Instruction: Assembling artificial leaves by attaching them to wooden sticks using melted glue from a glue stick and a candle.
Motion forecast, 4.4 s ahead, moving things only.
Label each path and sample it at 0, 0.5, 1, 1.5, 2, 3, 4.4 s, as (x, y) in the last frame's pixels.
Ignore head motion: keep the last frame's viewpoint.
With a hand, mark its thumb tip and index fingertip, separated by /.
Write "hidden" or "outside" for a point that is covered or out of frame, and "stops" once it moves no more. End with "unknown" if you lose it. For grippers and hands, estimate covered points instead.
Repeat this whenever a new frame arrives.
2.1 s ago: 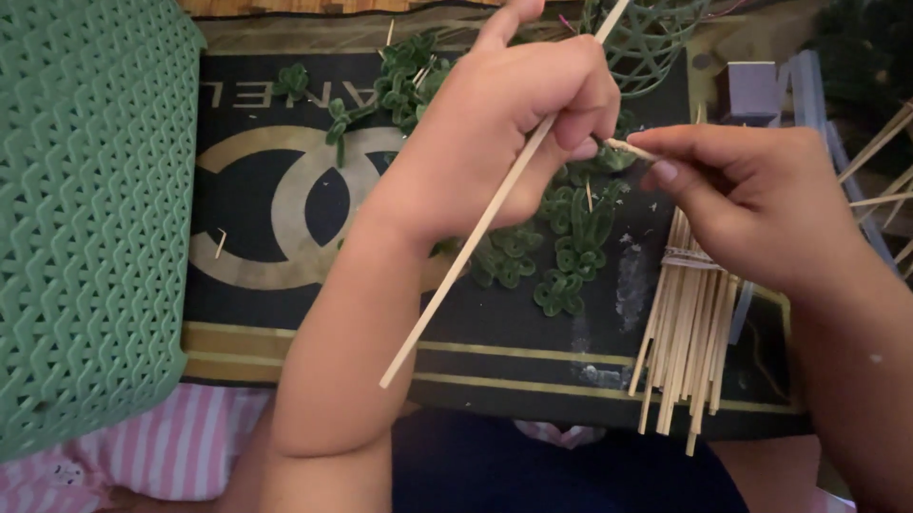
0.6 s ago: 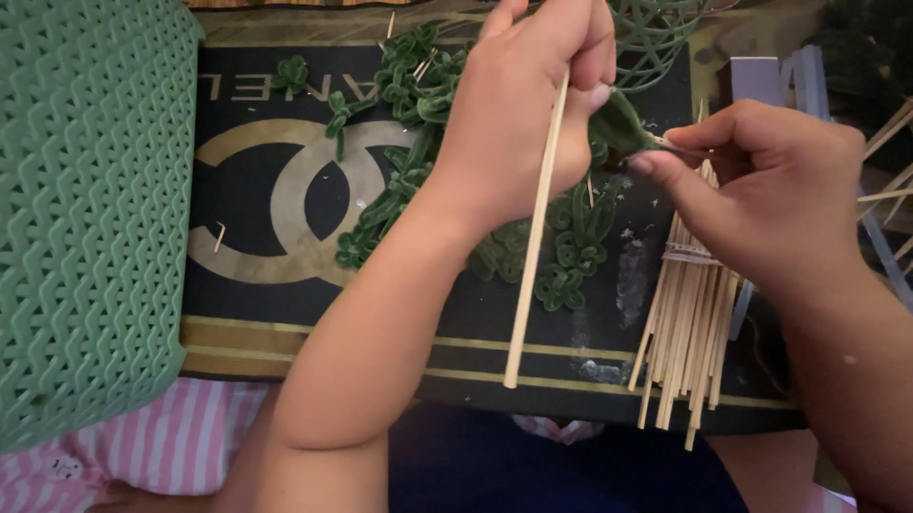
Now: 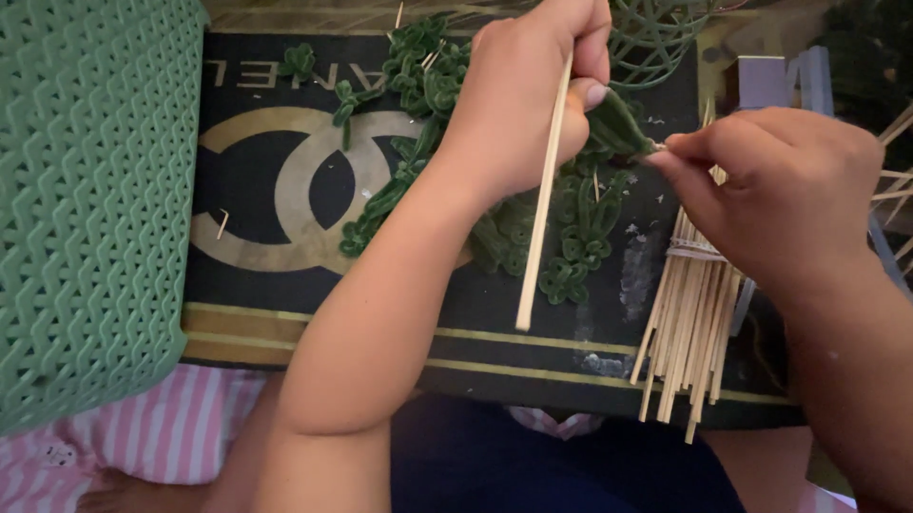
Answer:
glue-tipped wooden stick: (553, 143) (562, 143) (405, 107) (418, 149) (378, 76) (346, 89) (700, 199)
wooden stem with green leaves: (645, 144) (649, 140) (701, 78) (747, 53) (754, 53) (745, 53) (749, 43)
green pipe-cleaner leaf: hidden hidden hidden hidden hidden (476, 22) (796, 25)
left hand: (555, 101)/(579, 81) (585, 74)/(575, 72) (433, 34)/(409, 56) (387, 118)/(406, 101) (359, 55)/(361, 53) (439, 48)/(416, 34) (753, 130)/(720, 156)
right hand: (649, 149)/(687, 152) (651, 152)/(681, 145) (683, 109)/(720, 103) (730, 81)/(789, 67) (738, 76)/(795, 64) (717, 83)/(761, 75) (732, 77)/(752, 53)

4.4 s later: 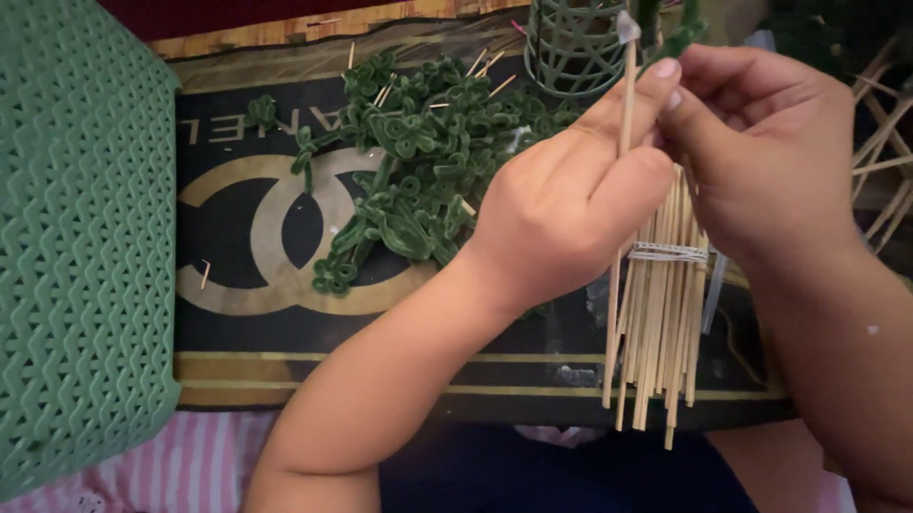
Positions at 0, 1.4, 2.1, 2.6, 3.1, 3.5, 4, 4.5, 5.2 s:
glue-tipped wooden stick: (621, 214) (535, 204) (521, 185) (543, 177) (555, 183) (557, 182) (589, 221) (585, 223) (603, 220)
wooden stem with green leaves: (663, 50) (662, 63) (614, 88) (631, 91) (627, 99) (613, 106) (583, 142) (584, 133) (574, 146)
green pipe-cleaner leaf: (676, 40) (616, 95) (595, 96) (612, 103) (613, 113) hidden hidden hidden hidden
left hand: (653, 145)/(637, 169) (557, 118)/(545, 155) (534, 99)/(536, 145) (552, 117)/(564, 148) (559, 126)/(571, 159) (576, 131)/(574, 173) (578, 133)/(605, 184) (599, 127)/(605, 167) (575, 143)/(599, 153)
right hand: (652, 85)/(670, 58) (665, 97)/(670, 64) (637, 118)/(645, 101) (635, 101)/(663, 118) (638, 107)/(674, 119) (630, 113)/(664, 134) (656, 165)/(697, 193) (651, 157)/(663, 176) (645, 147)/(674, 192)

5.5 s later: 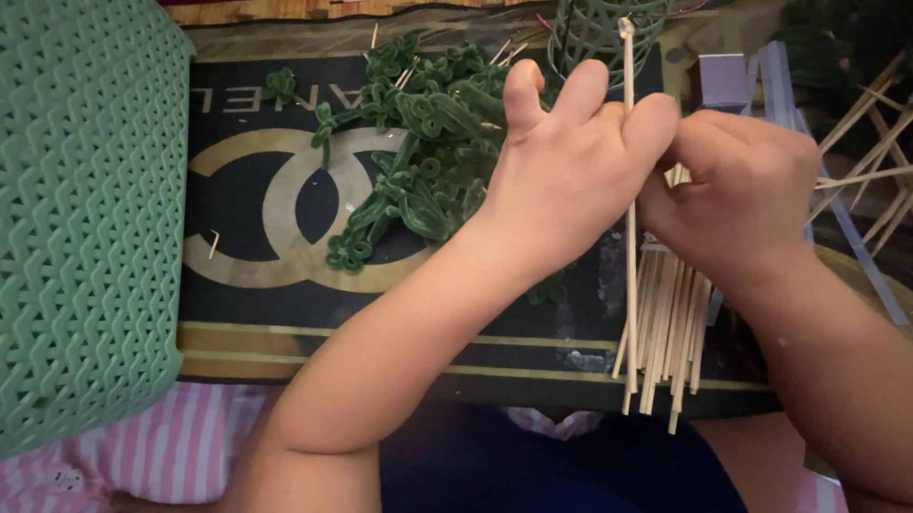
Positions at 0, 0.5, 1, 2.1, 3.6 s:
glue-tipped wooden stick: (631, 208) (576, 165) (526, 144) (588, 163) (582, 171)
wooden stem with green leaves: (599, 135) (690, 62) (704, 44) (702, 46) (685, 64)
left hand: (598, 124)/(630, 143) (619, 88)/(613, 144) (603, 57)/(545, 92) (625, 97)/(609, 121) (623, 85)/(583, 122)
right hand: (661, 141)/(691, 185) (693, 71)/(723, 59) (716, 68)/(761, 52) (715, 80)/(718, 56) (700, 96)/(722, 124)

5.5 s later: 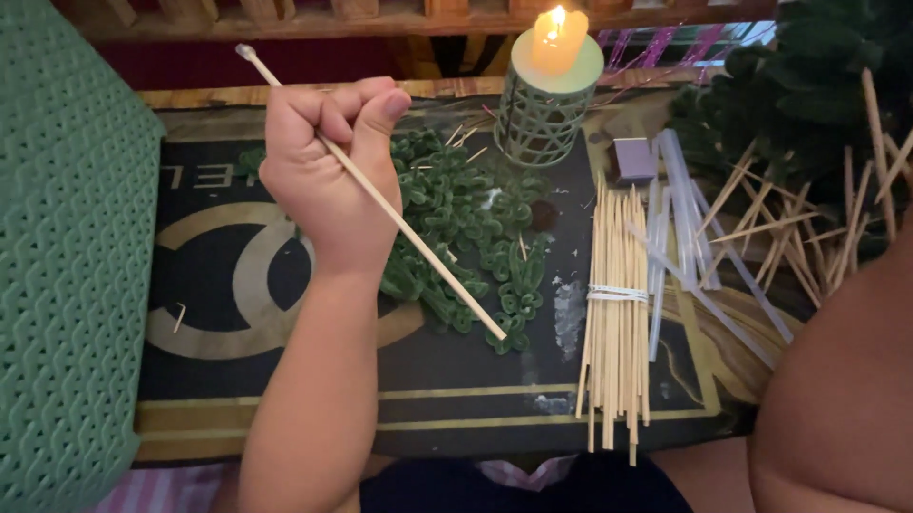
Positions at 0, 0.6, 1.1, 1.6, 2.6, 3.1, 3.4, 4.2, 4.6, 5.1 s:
glue-tipped wooden stick: (369, 191) (350, 177) (396, 258) (398, 210) (395, 196) (423, 147) (446, 135) (478, 132) stops
plain wooden skewer: hidden hidden hidden hidden hidden hidden (589, 402) (564, 374) (603, 264) (641, 153)
left hand: (393, 89)/(342, 131) (360, 110)/(313, 135) (391, 277)/(371, 226) (393, 184)/(362, 174) (430, 108)/(444, 112) (472, 101)/(477, 97) (483, 94)/(491, 87) (518, 116)/(521, 67) stops

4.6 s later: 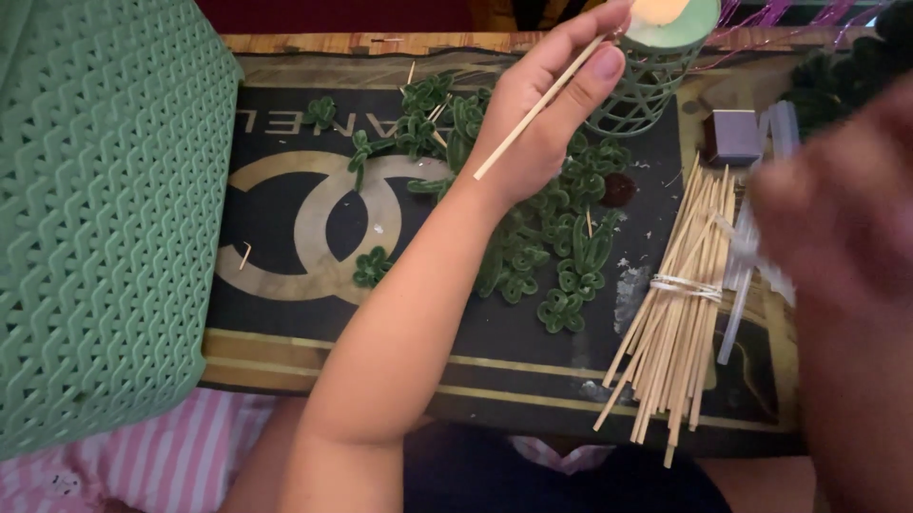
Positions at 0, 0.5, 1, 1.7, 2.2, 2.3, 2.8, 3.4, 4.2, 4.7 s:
plain wooden skewer: (681, 246) (749, 123) (738, 113) (718, 126) (712, 128) (713, 128) (711, 130) (710, 131) (707, 138) (708, 139)
left hand: (607, 68)/(622, 6) (605, 64)/(620, 5) (602, 63)/(622, 8) (590, 55)/(620, 5) (574, 46)/(619, 6) stops
right hand: outside (807, 40)/(826, 19) (763, 43)/(747, 44) (727, 64)/(721, 62) (719, 71)/(712, 66) stops

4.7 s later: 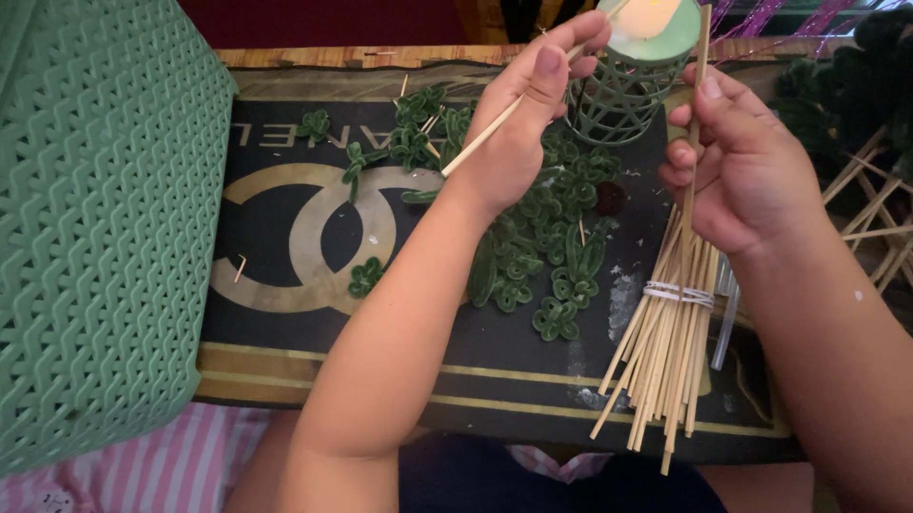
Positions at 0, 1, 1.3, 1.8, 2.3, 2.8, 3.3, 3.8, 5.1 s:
glue-tipped wooden stick: (535, 86) (535, 84) (534, 84) (539, 80) (442, 120) (438, 139) (458, 152) (454, 149) (447, 157)
plain wooden skewer: (693, 148) (693, 148) (691, 148) (691, 147) (657, 191) (637, 215) stops
left hand: (554, 56)/(602, 19) (553, 57)/(600, 18) (554, 57)/(599, 18) (553, 53)/(599, 17) (554, 71)/(501, 93) (551, 90)/(518, 102) (565, 100)/(538, 115) (564, 104)/(539, 117) (553, 112)/(523, 124)
right hand: (698, 81)/(690, 76) (698, 82)/(687, 77) (697, 82)/(687, 77) (695, 84)/(686, 78) (657, 121)/(642, 111) (624, 150)/(608, 138) (626, 148)/(610, 136) (628, 146)/(609, 138) (625, 149)/(604, 144)

